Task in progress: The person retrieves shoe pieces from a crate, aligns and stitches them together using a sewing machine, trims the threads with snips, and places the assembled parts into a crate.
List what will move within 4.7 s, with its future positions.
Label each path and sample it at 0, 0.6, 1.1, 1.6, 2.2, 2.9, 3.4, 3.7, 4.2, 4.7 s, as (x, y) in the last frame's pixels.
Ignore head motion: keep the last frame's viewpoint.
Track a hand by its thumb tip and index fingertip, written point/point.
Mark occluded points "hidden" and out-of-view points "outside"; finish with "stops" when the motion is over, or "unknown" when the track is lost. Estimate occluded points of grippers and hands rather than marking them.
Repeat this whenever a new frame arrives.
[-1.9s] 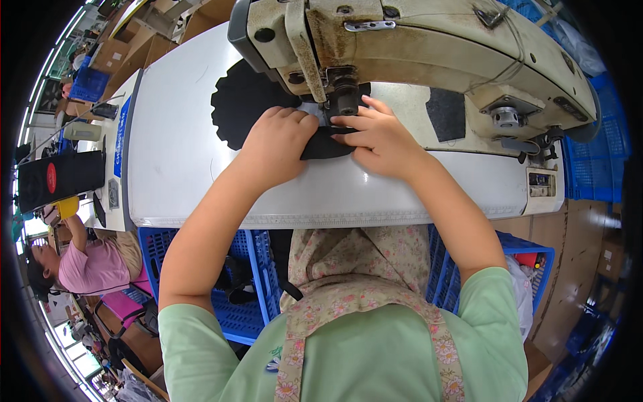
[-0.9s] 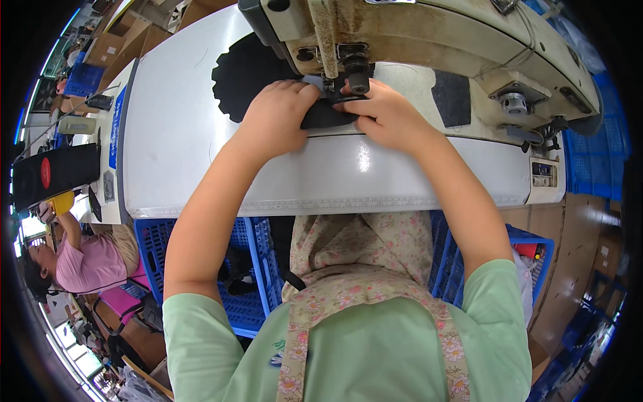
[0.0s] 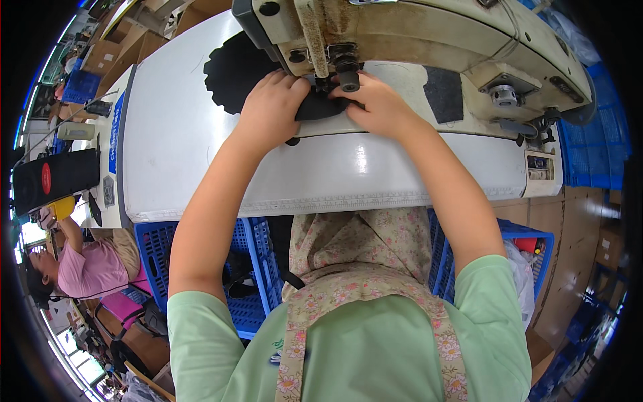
black shoe upper with scalloped edge: (251, 70) (261, 84) (276, 70) (308, 87) (340, 87) (339, 83) (382, 70) (383, 70) (379, 74) (378, 74)
left hand: (289, 113)/(303, 89) (320, 130)/(330, 108) (311, 125)/(311, 114) (306, 120)/(316, 105) (303, 114)/(316, 103) (297, 100)/(312, 91) (300, 82)/(310, 79) stops
right hand: (353, 106)/(333, 94) (374, 89)/(363, 83) (367, 89)/(352, 72) (368, 120)/(350, 101) (362, 116)/(347, 99) (348, 109)/(353, 109) (344, 99)/(348, 101) (346, 105)/(346, 105) stops

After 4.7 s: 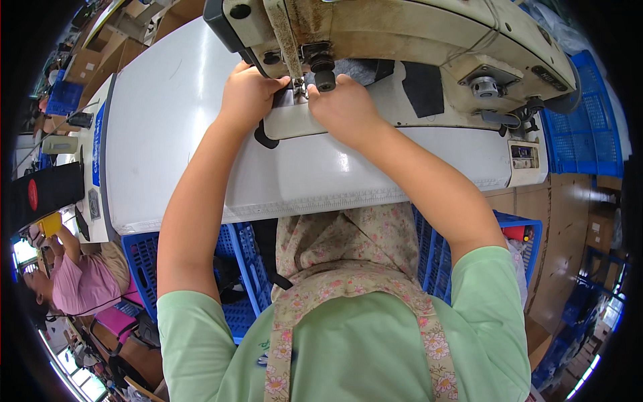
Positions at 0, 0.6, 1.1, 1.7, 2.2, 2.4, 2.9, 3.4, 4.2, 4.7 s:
black shoe upper with scalloped edge: (357, 70) (358, 70) (355, 71) (256, 68) (186, 106) (185, 108) (179, 114) (170, 126) (156, 164) (157, 179)
black thread snips: (522, 158) (522, 158) (522, 158) (522, 158) (522, 158) (522, 158) (522, 157) (288, 121) (313, 131) (254, 129)
left hand: (280, 82)/(284, 80) (274, 84)/(286, 78) (272, 86)/(285, 79) (265, 91)/(265, 85) (244, 146)/(243, 144) (232, 143)/(229, 144) (233, 139)/(232, 138) (234, 144)/(234, 137) (201, 205)/(221, 178) (203, 215)/(223, 190)
right hand: (322, 106)/(323, 105) (321, 103)/(314, 91) (330, 113)/(325, 99) (394, 166)/(383, 152) (425, 171)/(415, 156) (505, 159)/(502, 148) (526, 158)/(528, 153) (299, 133)/(297, 121) (303, 150)/(291, 115) (270, 141)/(243, 131)

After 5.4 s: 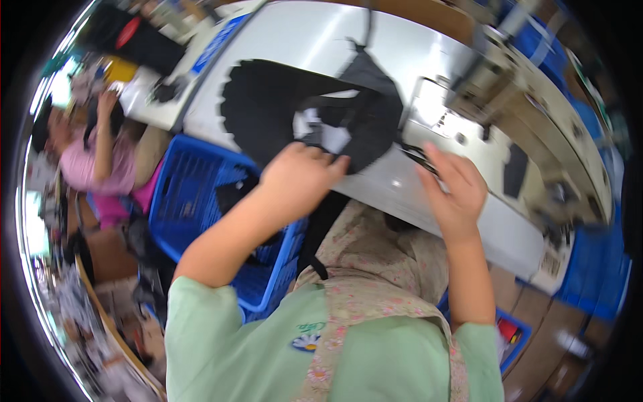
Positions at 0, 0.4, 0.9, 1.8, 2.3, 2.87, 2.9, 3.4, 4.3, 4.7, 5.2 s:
black shoe upper with scalloped edge: (306, 109) (158, 192) (157, 261) hidden hidden hidden hidden hidden hidden hidden hidden
black shoe upper with scalloped edge: hidden (227, 202) (235, 196) (195, 205) (246, 154) (258, 158) (260, 158) (272, 184) (388, 233) (371, 244) (366, 190)
black thread snips: (420, 159) (401, 152) (399, 155) (500, 213) (546, 259) (549, 265) stops
flat dark grey fabric piece: hidden hidden hidden hidden hidden (475, 328) (475, 328) (511, 319) (487, 276) (488, 267) (488, 185)
left hand: (317, 181)/(343, 160) (124, 168)/(128, 160) (214, 201)/(197, 192) (134, 167)/(141, 155) (226, 65)/(243, 57) (279, 87)/(298, 80) (281, 89)/(301, 82) (198, 155)/(214, 130) (367, 204)/(396, 158) (417, 199)/(433, 173) (398, 174)/(427, 151)
right hand: (422, 169)/(426, 144) (401, 154)/(410, 134) (406, 160)/(415, 141) (492, 211)/(492, 202) (540, 263)/(544, 254) (460, 334)/(473, 334) (460, 333)/(473, 335) (499, 319)/(515, 302) (505, 292)/(480, 245) (496, 301)/(477, 242) (480, 218)/(498, 178)

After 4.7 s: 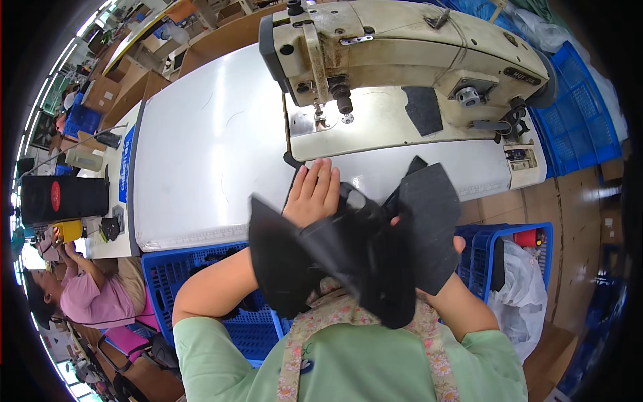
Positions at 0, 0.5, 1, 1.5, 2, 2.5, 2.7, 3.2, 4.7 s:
black shoe upper with scalloped edge: (337, 256) (308, 209) (311, 208) (306, 216) (306, 215) (308, 208) (308, 207) (305, 203) (310, 187)
flat dark grey fabric piece: (430, 223) (389, 139) (369, 96) stops
left hand: (334, 202)/(333, 171) (311, 189)/(322, 153) (312, 185)/(323, 154) (307, 183)/(318, 160) (307, 182)/(319, 157) (310, 180)/(319, 155) (313, 179)/(319, 154) (312, 178)/(319, 152) (314, 170)/(324, 144)
right hand: (470, 243)/(409, 204) (404, 177)/(400, 127) (341, 161)/(339, 142) (349, 162)/(340, 151) (348, 159)/(338, 150) (349, 159)/(336, 150) (348, 157)/(336, 149) (348, 151)/(335, 144) (351, 143)/(335, 136)

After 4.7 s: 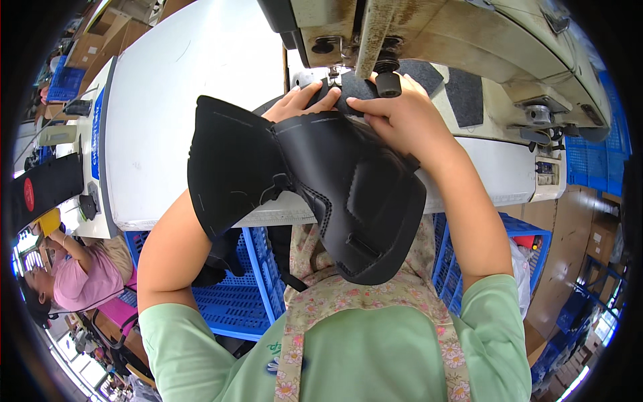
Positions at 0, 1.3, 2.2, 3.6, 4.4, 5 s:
black shoe upper with scalloped edge: (311, 166) (312, 165) (327, 167) (321, 132) (265, 117) (292, 111)
left hand: (317, 141)/(333, 110) (321, 144)/(339, 107) (321, 123)/(330, 100) (311, 82)/(317, 80) (250, 36)/(265, 33) (342, 154)/(338, 129)
right hand: (372, 117)/(351, 105) (368, 113)/(353, 101) (351, 120)/(363, 128) (355, 91)/(361, 94) (316, 117)/(317, 116) (337, 136)/(337, 130)

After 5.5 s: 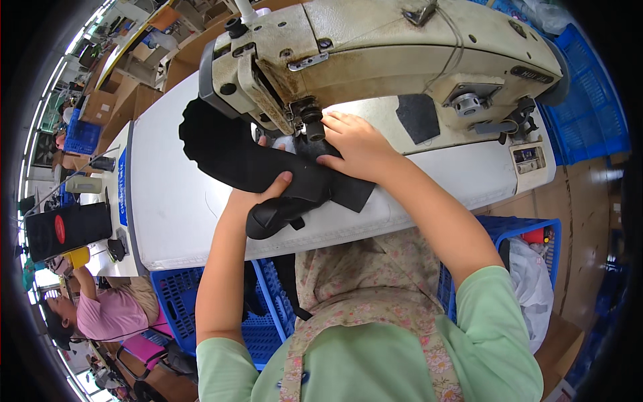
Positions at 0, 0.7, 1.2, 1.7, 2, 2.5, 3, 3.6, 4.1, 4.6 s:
black shoe upper with scalloped edge: (266, 166) (276, 167) (278, 163) (276, 159) (300, 166) (279, 162) (276, 163) (268, 159) (265, 143) (258, 139)
left hand: (287, 172)/(280, 149) (308, 177)/(291, 153) (310, 175)/(290, 151) (310, 168)/(284, 144) (304, 176)/(271, 144) (312, 222)/(306, 164) (311, 217)/(315, 171) (308, 206)/(316, 165) (300, 188)/(310, 150) (298, 184)/(305, 144)
right hand: (323, 156)/(323, 129) (335, 154)/(332, 122) (335, 152)/(339, 132) (333, 148)/(332, 116) (335, 147)/(334, 116) (331, 150)/(329, 119) (335, 155)/(327, 137) (336, 148)/(327, 132) (332, 137)/(325, 122) (333, 134)/(322, 121)

